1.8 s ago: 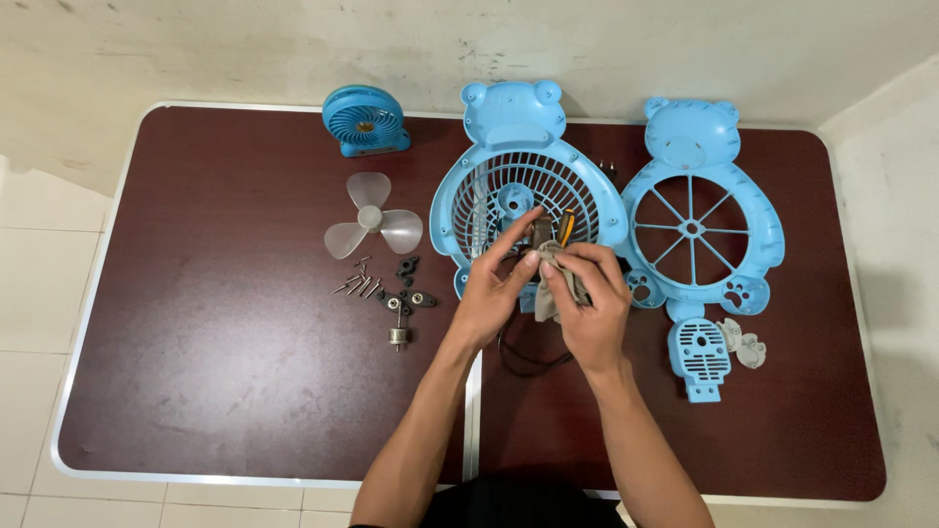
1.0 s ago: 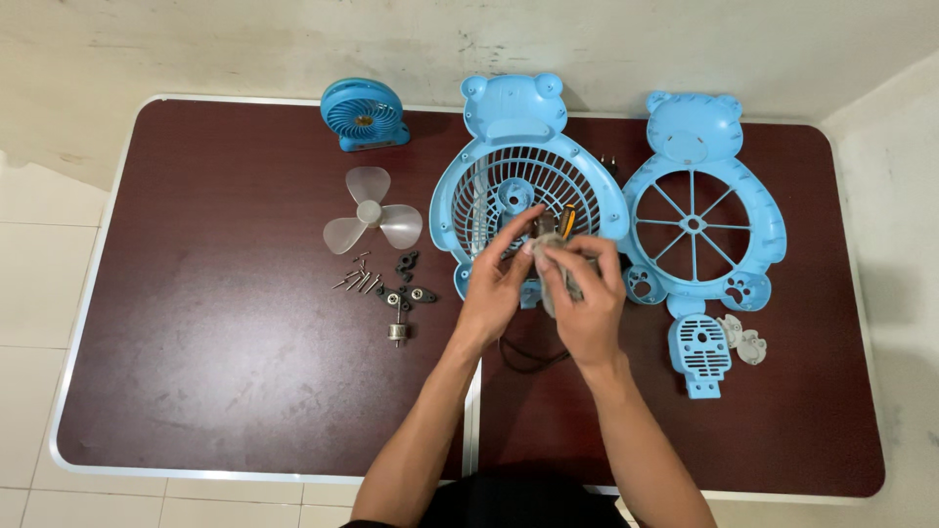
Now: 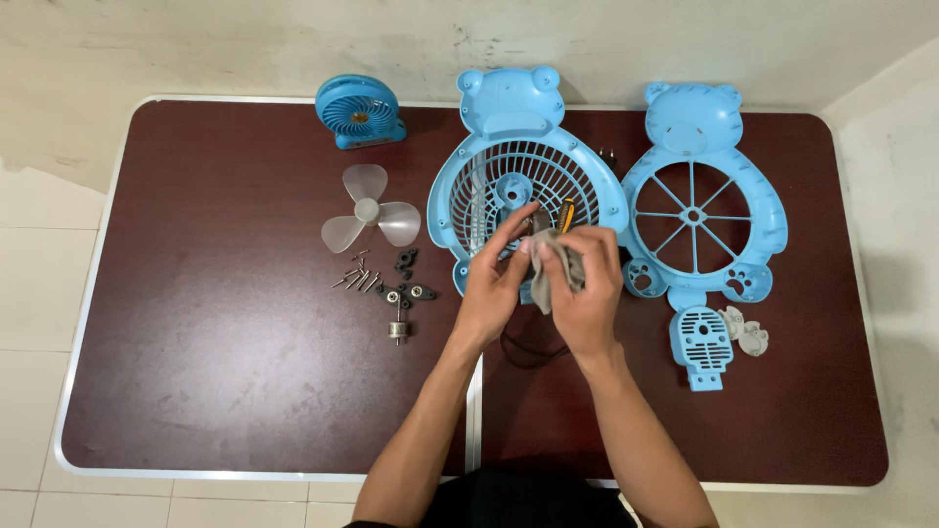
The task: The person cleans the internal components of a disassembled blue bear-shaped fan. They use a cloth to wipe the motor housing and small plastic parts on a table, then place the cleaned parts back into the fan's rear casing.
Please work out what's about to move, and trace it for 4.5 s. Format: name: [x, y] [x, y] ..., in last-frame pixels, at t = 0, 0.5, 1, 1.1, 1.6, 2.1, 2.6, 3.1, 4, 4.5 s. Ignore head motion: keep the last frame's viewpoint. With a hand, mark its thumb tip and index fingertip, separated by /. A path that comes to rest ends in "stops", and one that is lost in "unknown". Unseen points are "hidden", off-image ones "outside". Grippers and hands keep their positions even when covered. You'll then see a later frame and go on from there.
grey cleaning cloth: [553, 267] [552, 268] [552, 274] [555, 270] [561, 277] [570, 275] [567, 253] [567, 242] [548, 232] [554, 226]
fan motor stator with coil: [536, 232] [538, 230] [531, 235] [530, 230] [539, 233] [547, 236] [536, 235] [532, 238] [528, 247] [536, 254]
left hand: [531, 245]/[534, 208] [534, 240]/[537, 201] [526, 236]/[525, 197] [525, 241]/[510, 196] [514, 235]/[513, 204] [517, 240]/[508, 211] [513, 232]/[520, 213] [511, 235]/[519, 212] [524, 241]/[530, 227] [527, 249]/[533, 226]
right hand: [542, 251]/[560, 242] [537, 252]/[557, 243] [553, 249]/[565, 239] [541, 256]/[564, 241] [567, 249]/[574, 240] [582, 240]/[578, 235] [558, 242]/[564, 224] [559, 235]/[563, 216] [529, 236]/[528, 212] [530, 221]/[531, 198]

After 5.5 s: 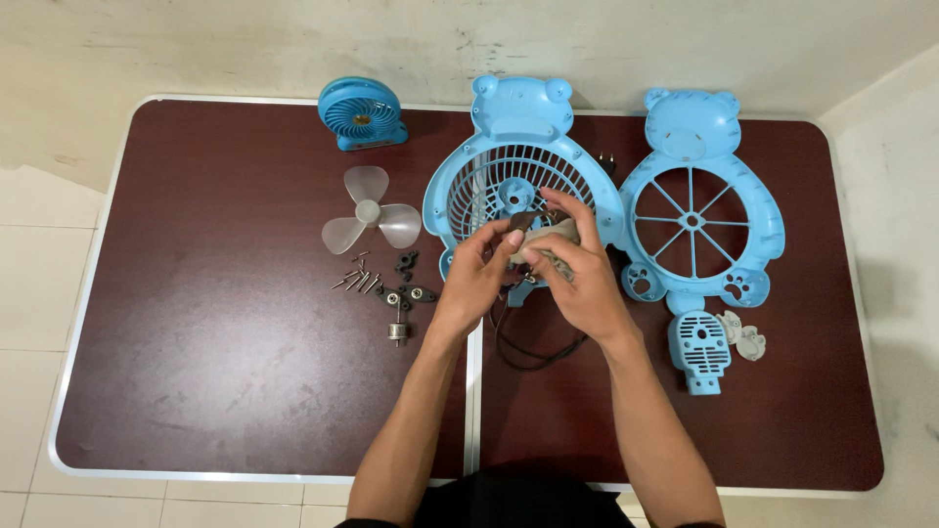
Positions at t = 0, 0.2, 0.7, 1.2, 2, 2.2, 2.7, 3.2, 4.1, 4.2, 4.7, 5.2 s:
grey cleaning cloth: [549, 241] [590, 245] [550, 262] [554, 243] [579, 235] [560, 239] [571, 243] [565, 251] [584, 251] [568, 247] [558, 260] [551, 275]
left hand: [516, 237]/[524, 229] [510, 230]/[519, 224] [505, 223]/[515, 216] [516, 234]/[524, 225] [529, 249]/[530, 230] [533, 255]/[535, 236] [516, 236]/[522, 219] [534, 235]/[513, 187] [534, 255]/[506, 188] [536, 257]/[508, 186] [537, 247]/[516, 184] [531, 243]/[521, 193]
right hand: [528, 257]/[527, 252] [581, 232]/[572, 225] [529, 267]/[527, 243] [536, 251]/[530, 237] [567, 206]/[561, 200] [543, 225]/[539, 219] [575, 214]/[557, 208] [553, 234]/[560, 231] [601, 225]/[607, 208] [561, 238]/[564, 216] [563, 261]/[563, 229] [540, 264]/[551, 237]

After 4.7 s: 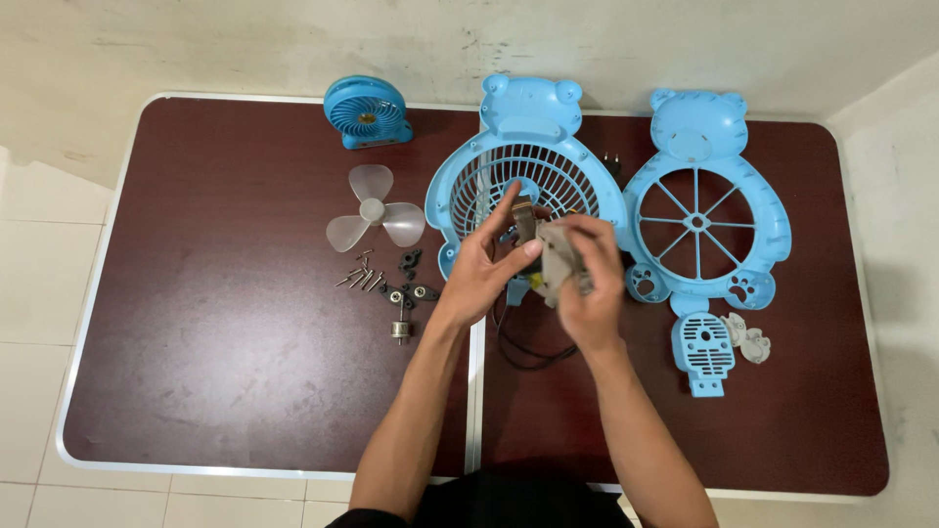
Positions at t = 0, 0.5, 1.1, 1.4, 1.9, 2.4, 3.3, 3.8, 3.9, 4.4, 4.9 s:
fan motor stator with coil: [525, 232] [524, 231] [524, 239] [537, 244] [534, 239] [529, 250] [531, 252] [534, 242] [537, 244] [526, 233] [526, 229]
left hand: [539, 246]/[519, 182] [533, 242]/[524, 192] [521, 237]/[530, 213] [537, 247]/[539, 227] [525, 242]/[525, 211] [526, 254]/[533, 231] [518, 242]/[528, 223] [546, 262]/[517, 214] [548, 263]/[524, 225] [531, 253]/[504, 220] [527, 249]/[490, 193]
right hand: [566, 260]/[565, 229] [543, 263]/[553, 236] [553, 239]/[572, 212] [562, 229]/[569, 222] [549, 233]/[574, 229] [549, 228]/[551, 220] [552, 230]/[557, 214] [566, 220]/[566, 209] [573, 218]/[572, 210] [554, 252]/[571, 234] [554, 252]/[565, 239]

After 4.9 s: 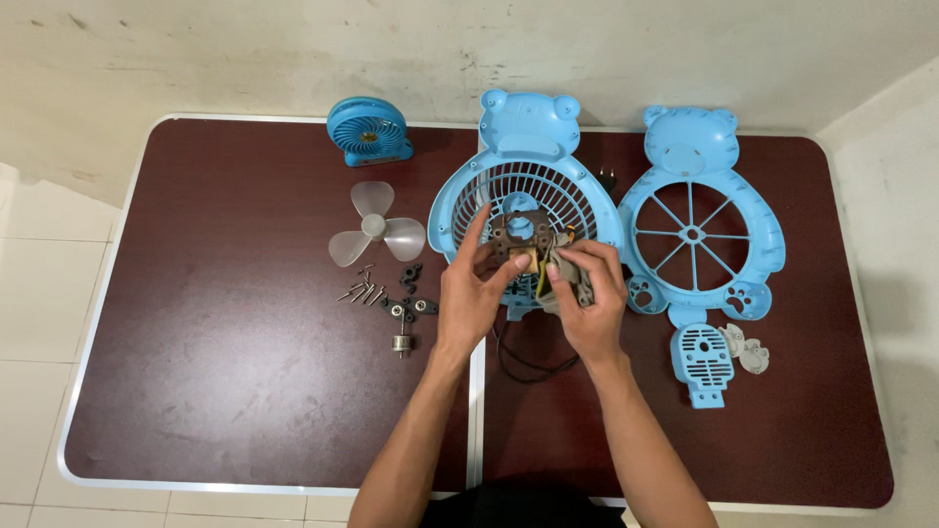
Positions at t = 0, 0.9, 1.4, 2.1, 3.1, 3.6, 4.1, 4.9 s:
grey cleaning cloth: [563, 279] [566, 275] [567, 267] [557, 261] [557, 268] [567, 267] [554, 267] [562, 259]
fan motor stator with coil: [522, 242] [530, 253] stops
left hand: [523, 261]/[487, 207] [534, 275]/[514, 221] [542, 282]/[527, 225] [530, 275]/[516, 223] [531, 282]/[523, 232] [523, 270]/[510, 223] [527, 272]/[517, 224] [521, 274]/[504, 230]
right hand: [550, 264]/[561, 251] [551, 257]/[571, 244] [555, 244]/[557, 231] [554, 245]/[547, 227] [567, 238]/[553, 227] [556, 260]/[568, 246] [535, 274]/[540, 258] [554, 255]/[560, 247]

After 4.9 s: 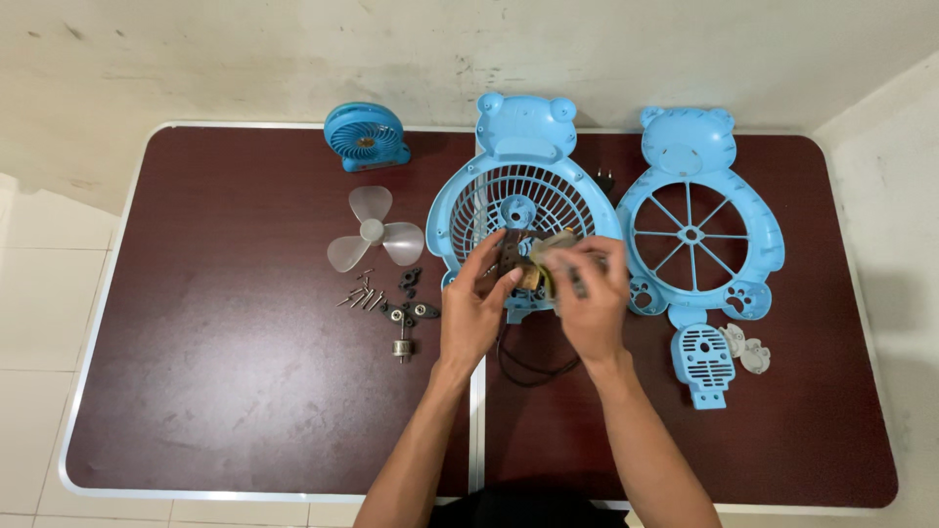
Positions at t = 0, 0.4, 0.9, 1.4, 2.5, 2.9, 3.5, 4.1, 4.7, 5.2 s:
grey cleaning cloth: [559, 260] [571, 268] [569, 270] [566, 284] [569, 278] [565, 274] [562, 278] [558, 263] [574, 285] [570, 287]
left hand: [518, 275]/[501, 231] [523, 273]/[507, 227] [524, 273]/[508, 228] [515, 268]/[503, 225] [514, 275]/[509, 236] [525, 281]/[520, 238] [530, 282]/[522, 236] [528, 270]/[512, 226] stops
right hand: [551, 256]/[558, 247] [562, 247]/[575, 234] [554, 255]/[570, 243] [562, 260]/[567, 251] [568, 252]/[563, 233] [558, 256]/[559, 232] [566, 252]/[560, 237] [563, 264]/[562, 240] [566, 260]/[577, 254] [558, 264]/[572, 259]

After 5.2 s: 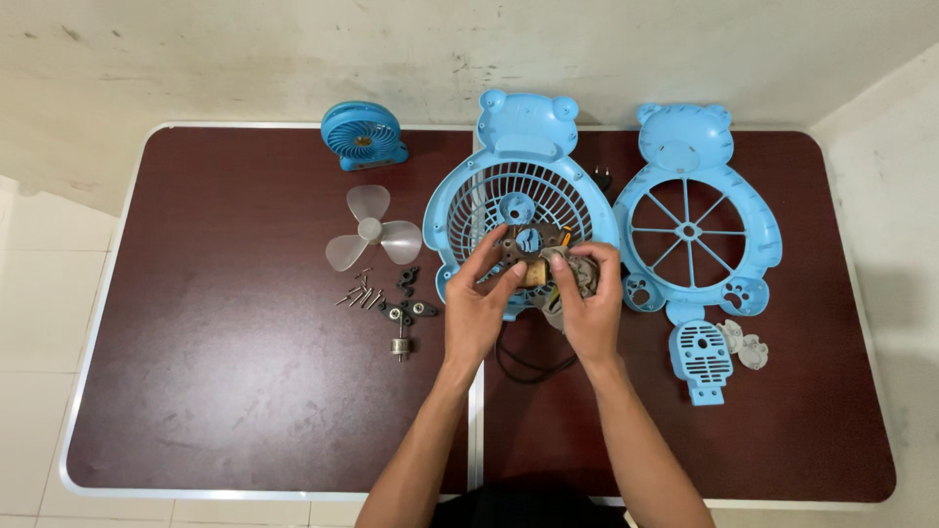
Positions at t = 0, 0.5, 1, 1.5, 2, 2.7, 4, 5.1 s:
grey cleaning cloth: [568, 286] [565, 288] [556, 270] [559, 265] [569, 274] [560, 282] [568, 289] [570, 291]
left hand: [521, 268]/[504, 226] [520, 264]/[502, 223] [527, 272]/[511, 228] [524, 273]/[509, 229] [528, 274]/[511, 230] [519, 270]/[503, 227] [538, 302]/[518, 230] [541, 303]/[523, 234]
right hand: [555, 263]/[570, 258] [551, 271]/[557, 262] [537, 265]/[543, 252] [535, 264]/[538, 252] [574, 244]/[575, 240] [559, 255]/[567, 249] [566, 245]/[561, 242] [554, 248]/[557, 237]

